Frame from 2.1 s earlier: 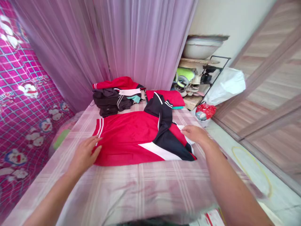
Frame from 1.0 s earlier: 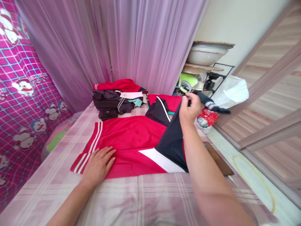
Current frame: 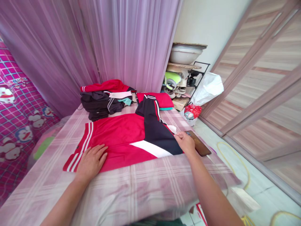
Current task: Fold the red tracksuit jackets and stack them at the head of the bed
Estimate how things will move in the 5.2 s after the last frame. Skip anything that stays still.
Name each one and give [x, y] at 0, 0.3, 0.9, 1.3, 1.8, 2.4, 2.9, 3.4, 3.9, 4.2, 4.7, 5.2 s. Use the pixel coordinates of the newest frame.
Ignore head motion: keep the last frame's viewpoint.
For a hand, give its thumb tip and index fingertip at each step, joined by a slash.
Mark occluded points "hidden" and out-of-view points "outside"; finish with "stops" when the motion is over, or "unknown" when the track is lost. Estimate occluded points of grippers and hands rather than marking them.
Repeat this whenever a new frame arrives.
left hand: [107, 153]/[108, 148] [107, 154]/[108, 147] [112, 157]/[114, 147] [73, 154]/[76, 151] [77, 155]/[78, 158] [71, 155]/[68, 160] [79, 155]/[73, 162] [73, 162]/[71, 161] [112, 156]/[110, 146] [111, 157]/[109, 146] [110, 157]/[109, 145] [109, 155]/[109, 145]
right hand: [173, 136]/[173, 138] [176, 140]/[176, 139] [156, 143]/[155, 136] [149, 151]/[149, 142] [149, 151]/[149, 142] [153, 148]/[153, 142] [152, 148]/[153, 143] [152, 148]/[152, 143] [138, 157]/[135, 147] [148, 152]/[146, 142] [161, 149]/[160, 142] [180, 142]/[176, 139]

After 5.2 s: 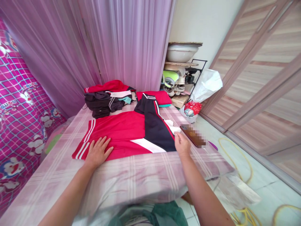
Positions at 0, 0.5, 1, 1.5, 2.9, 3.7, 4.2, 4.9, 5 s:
left hand: [111, 147]/[111, 139] [94, 144]/[93, 138] [80, 151]/[75, 147] [84, 147]/[80, 141] unknown
right hand: [176, 134]/[172, 132] [168, 125]/[169, 125] [164, 117]/[163, 117] [167, 121]/[166, 120] [170, 135]/[170, 129] [174, 141]/[171, 141] [174, 141]/[171, 142] [124, 136]/[124, 130] [126, 138]/[126, 131]

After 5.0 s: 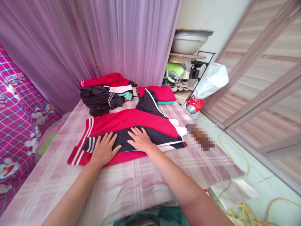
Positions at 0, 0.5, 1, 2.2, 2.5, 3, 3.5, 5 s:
left hand: [119, 145]/[116, 135] [119, 146]/[116, 135] [119, 146]/[116, 135] [108, 142]/[105, 133] stops
right hand: [128, 140]/[128, 132] [163, 139]/[161, 132] [138, 141]/[136, 132] [143, 140]/[142, 133] [150, 139]/[149, 131] [136, 136]/[135, 131] stops

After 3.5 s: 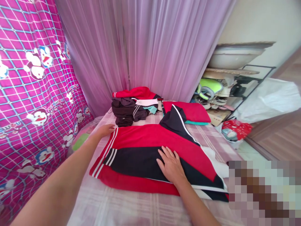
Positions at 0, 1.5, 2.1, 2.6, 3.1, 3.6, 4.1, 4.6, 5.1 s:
right hand: [159, 159]/[158, 151] [159, 159]/[158, 150] [164, 155]/[165, 147] [171, 139]/[173, 134] [179, 133]/[181, 130] [173, 138]/[175, 133] [168, 158]/[166, 148] [176, 161]/[174, 151] [197, 166]/[197, 156]

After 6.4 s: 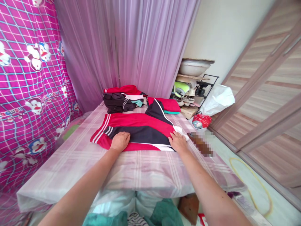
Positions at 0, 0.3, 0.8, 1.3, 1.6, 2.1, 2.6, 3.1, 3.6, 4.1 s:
right hand: [169, 137]/[169, 132] [160, 141]/[159, 136] stops

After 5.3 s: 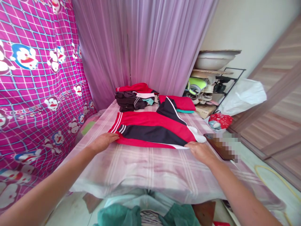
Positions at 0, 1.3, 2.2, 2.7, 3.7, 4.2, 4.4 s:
red, navy and white tracksuit jacket: [153, 130] [152, 132] [151, 133] [152, 132] [151, 139] [149, 135] [150, 135]
left hand: [112, 140]/[120, 139] [139, 136]/[137, 129] [138, 136]/[136, 129] [139, 136]/[136, 129] [121, 115]/[120, 115] [121, 112]/[116, 115] [122, 115]/[116, 116]
right hand: [192, 148]/[183, 148] [173, 138]/[172, 133] [180, 129]/[181, 126] [167, 122]/[167, 117] [164, 117]/[161, 117] stops

